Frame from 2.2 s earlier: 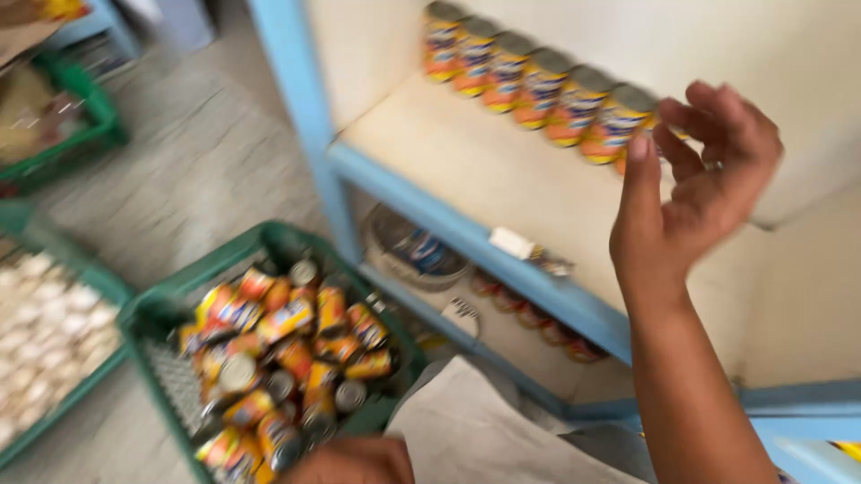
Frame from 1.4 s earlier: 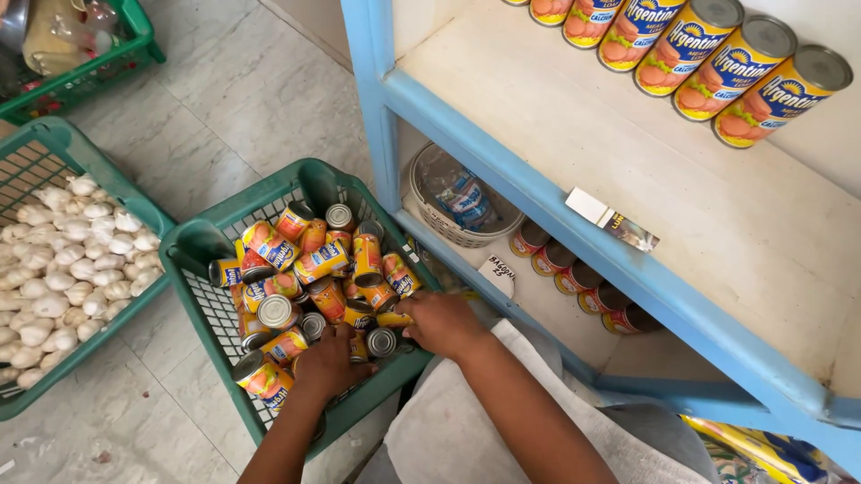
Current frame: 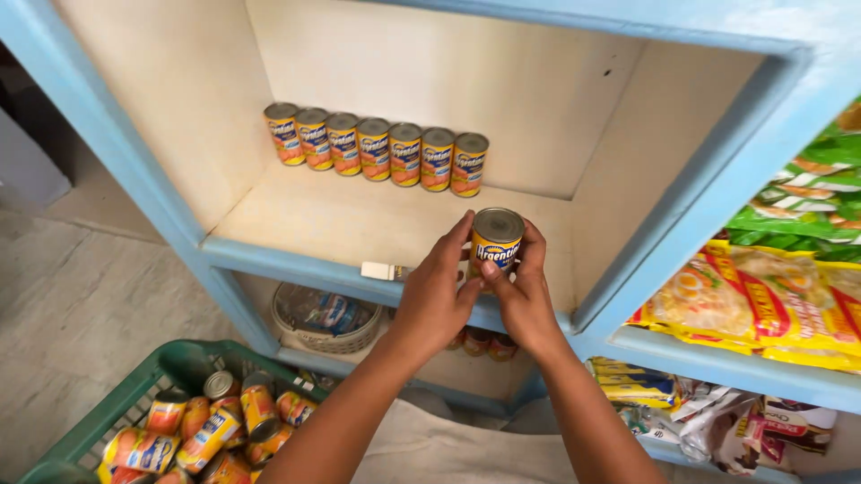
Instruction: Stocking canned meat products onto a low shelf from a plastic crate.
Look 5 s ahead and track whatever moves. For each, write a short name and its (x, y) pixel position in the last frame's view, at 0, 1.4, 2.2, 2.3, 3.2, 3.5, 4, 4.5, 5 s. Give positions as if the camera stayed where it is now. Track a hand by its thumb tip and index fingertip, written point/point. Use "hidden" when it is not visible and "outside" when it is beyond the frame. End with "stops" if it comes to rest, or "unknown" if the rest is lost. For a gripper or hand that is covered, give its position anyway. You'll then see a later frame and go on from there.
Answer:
yellow Argentina meat can: (495, 246) (512, 173) (512, 173) (512, 172) (509, 169) (509, 170) (508, 169) (501, 174) (501, 174)
left hand: (482, 281)/(466, 211) (501, 209)/(498, 182) (512, 221)/(498, 179) (514, 220)/(499, 179) (507, 219)/(506, 182) (510, 220)/(506, 183) (509, 219)/(493, 180) (518, 231)/(521, 212) (491, 332)/(477, 307)
right hand: (483, 264)/(507, 221) (497, 184)/(531, 161) (508, 188)/(528, 167) (509, 186)/(528, 167) (526, 199)/(521, 179) (526, 199)/(521, 178) (542, 187)/(562, 154) (546, 198)/(538, 175) (481, 301)/(469, 287)

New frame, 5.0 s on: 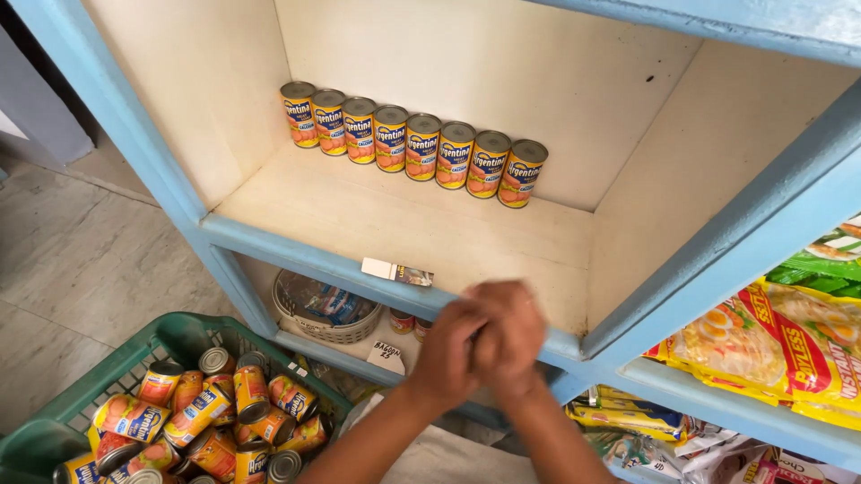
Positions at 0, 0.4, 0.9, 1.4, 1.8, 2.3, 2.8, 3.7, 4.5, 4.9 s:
yellow Argentina meat can: (284, 468) (284, 468) (277, 465) (270, 463) (252, 426) (434, 358) (531, 244) (559, 218) (562, 188) (563, 184)
left hand: (496, 343)/(483, 316) (252, 439)/(248, 419) (267, 480)/(273, 446) (288, 468)/(276, 443) (287, 438)/(244, 394) (422, 390)/(416, 313) (545, 263)/(515, 212) (544, 238)/(534, 215) (542, 222)/(543, 203) (544, 228)/(550, 206)
right hand: (488, 311)/(477, 296) (285, 437)/(251, 429) (301, 436)/(286, 427) (316, 436)/(288, 431) (271, 453)/(255, 393) (447, 374)/(450, 309) (537, 281)/(563, 235) (563, 231)/(554, 225) (589, 205)/(563, 189) (593, 195)/(561, 186)

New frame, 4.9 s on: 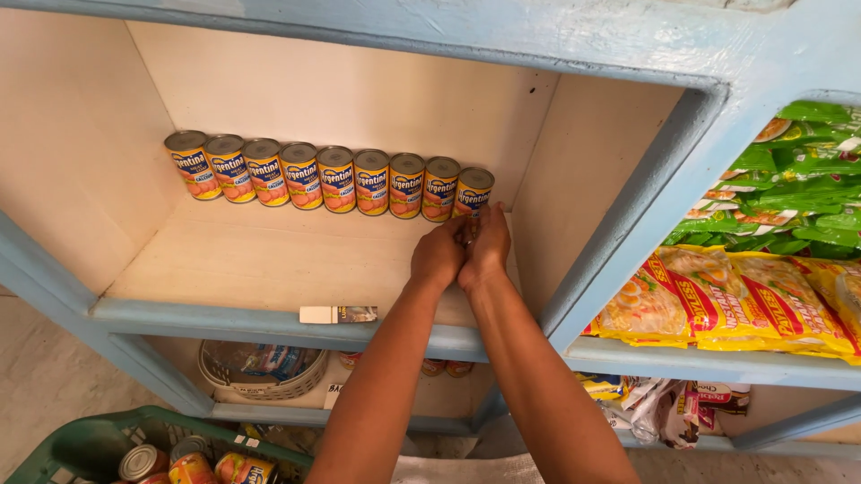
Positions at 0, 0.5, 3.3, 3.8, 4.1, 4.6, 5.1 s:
left hand: (463, 241)/(465, 218) (455, 241)/(457, 239) unknown
right hand: (501, 203)/(471, 197) (504, 212)/(464, 212) (465, 185)/(478, 170) (465, 183)/(479, 167) (469, 193)/(495, 177) outside outside

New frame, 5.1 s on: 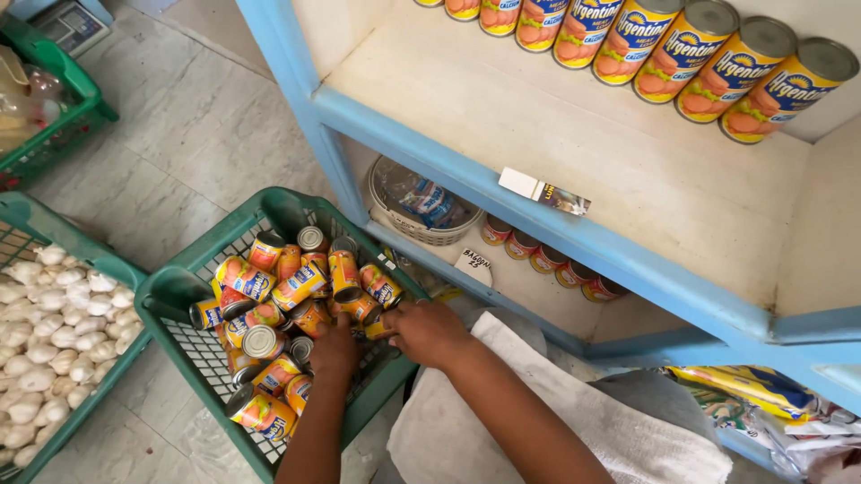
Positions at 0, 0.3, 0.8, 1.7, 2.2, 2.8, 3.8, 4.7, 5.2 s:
yellow Argentina meat can: (355, 338) (357, 334) (396, 315) outside (848, 169) outside outside (676, 89) (578, 83)
left hand: (360, 343)/(345, 318) (361, 339)/(345, 321) (382, 330)/(336, 277) (771, 231)/(787, 134) (757, 204)/(765, 156) (776, 169)/(776, 132) (767, 145)/(785, 133) outside (584, 86)/(597, 43)
right hand: (392, 344)/(387, 330) (392, 346)/(391, 332) (408, 343)/(403, 295) (722, 274)/(853, 224) (688, 266)/(754, 224) (803, 195)/(836, 155) (791, 113)/(804, 106) (839, 172)/(822, 129) (670, 153)/(662, 129)

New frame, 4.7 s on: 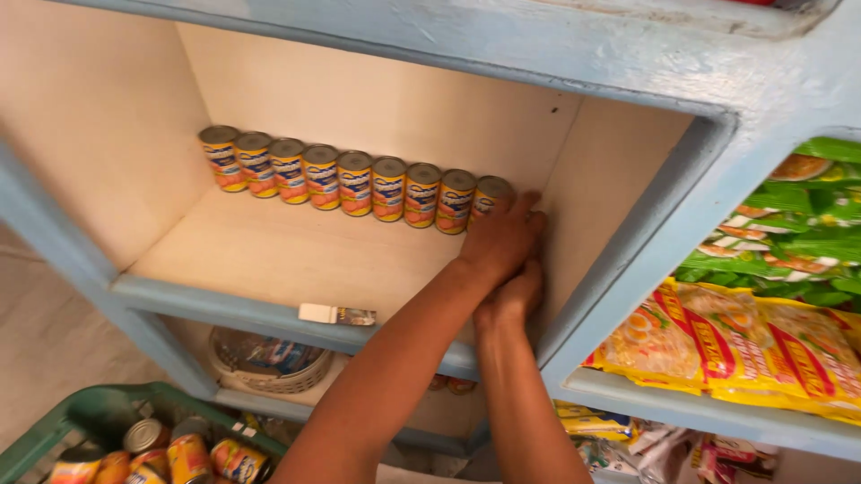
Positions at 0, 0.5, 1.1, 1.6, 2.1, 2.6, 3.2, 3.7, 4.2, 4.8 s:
yellow Argentina meat can: (408, 226) (336, 234) (205, 237) (200, 197) (205, 182) (210, 177) (211, 175) (200, 175) stops
left hand: (529, 231)/(537, 220) (345, 234)/(346, 204) (232, 262)/(160, 186) (218, 227)/(190, 170) (192, 195)/(191, 158) (196, 184)/(195, 149) (199, 188)/(195, 141) (151, 211)/(107, 190) outside (199, 471)/(157, 482)
right hand: (528, 256)/(510, 231) (411, 270)/(405, 254) (377, 307)/(376, 287) (376, 309)/(375, 287) (373, 306)/(375, 279) (371, 309)/(373, 280) (374, 309)/(375, 279) (402, 285)/(384, 259) (238, 474)/(214, 468) outside

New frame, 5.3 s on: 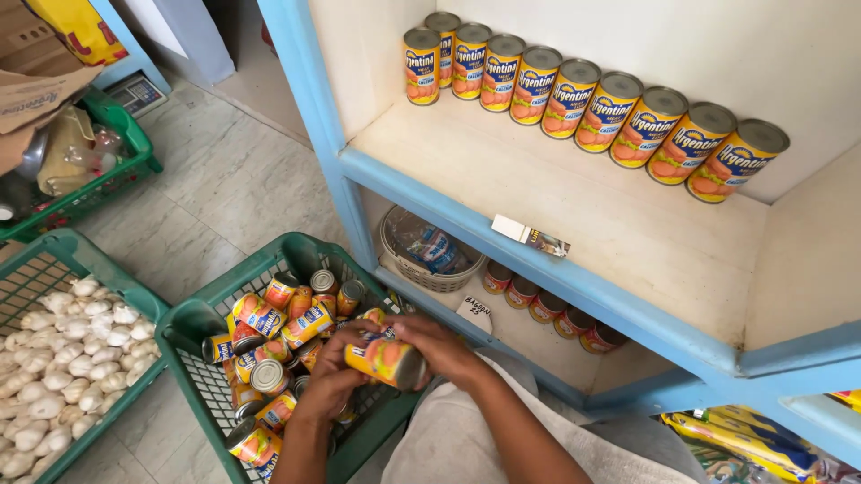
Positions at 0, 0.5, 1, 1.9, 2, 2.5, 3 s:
yellow Argentina meat can: (385, 360) (395, 318) (477, 141) (462, 119) (461, 106) (466, 88) (457, 92)
left hand: (362, 374)/(358, 339) (392, 337)/(376, 297) (476, 175)/(461, 100) (481, 158)/(446, 112) (481, 145)/(444, 98) (486, 126)/(443, 71) (471, 131)/(437, 86)
right hand: (406, 320)/(395, 314) (399, 335)/(402, 290) (485, 172)/(496, 109) (488, 135)/(474, 95) (495, 135)/(475, 81) (509, 126)/(482, 63) (504, 128)/(490, 88)

